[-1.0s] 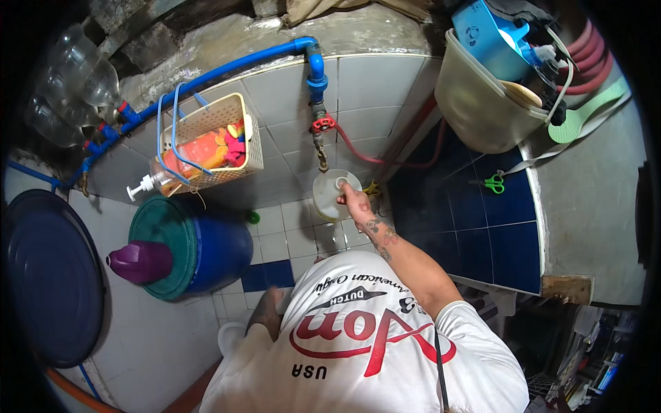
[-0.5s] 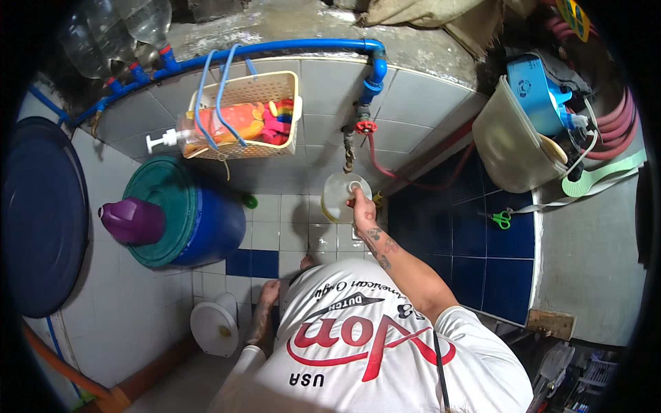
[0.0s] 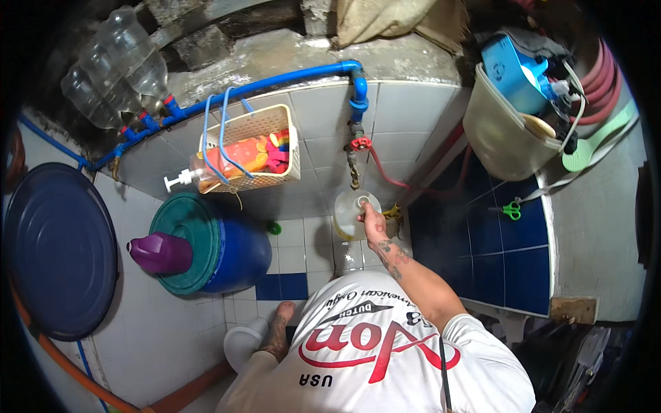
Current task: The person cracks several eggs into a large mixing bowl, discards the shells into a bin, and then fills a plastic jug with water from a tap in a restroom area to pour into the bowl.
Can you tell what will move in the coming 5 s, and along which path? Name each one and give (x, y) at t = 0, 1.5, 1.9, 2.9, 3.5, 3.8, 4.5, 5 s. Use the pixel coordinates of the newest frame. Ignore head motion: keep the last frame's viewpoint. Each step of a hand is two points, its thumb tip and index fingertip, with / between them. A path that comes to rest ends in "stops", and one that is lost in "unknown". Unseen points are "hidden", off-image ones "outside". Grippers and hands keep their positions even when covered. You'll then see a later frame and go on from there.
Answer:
left hand: (293, 300)/(294, 301) (301, 293)/(301, 293) (293, 294)/(294, 294) (302, 291)/(300, 292) (317, 231)/(315, 226) (339, 184)/(331, 177) (362, 171)/(348, 164) (365, 173)/(348, 165)

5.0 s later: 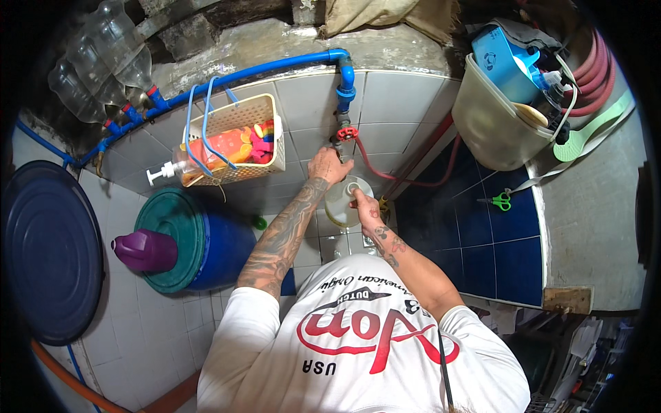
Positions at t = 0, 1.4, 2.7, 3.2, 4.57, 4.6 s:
translucent plastic jug: (347, 201) (349, 200) (425, 321) (461, 379) (534, 379) (534, 382)
brass tap handle: (340, 156) (340, 163) (356, 173) (368, 182) hidden hidden
left hand: (352, 163)/(335, 156) (338, 161)/(341, 154) (339, 174)/(343, 157) (387, 292)/(387, 284) unknown
right hand: (354, 190)/(349, 200) (354, 191)/(349, 200) (424, 332)/(412, 330) (459, 392)/(449, 392) (529, 387)/(525, 386) (529, 387)/(525, 386)

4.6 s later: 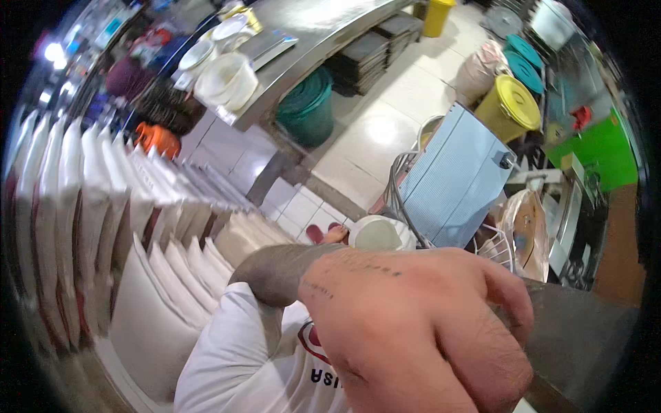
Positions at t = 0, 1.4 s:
translucent plastic jug: (379, 235) (376, 339)
left hand: outside (345, 174)/(344, 172)
right hand: (398, 261)/(401, 273) (369, 368)/(375, 364)

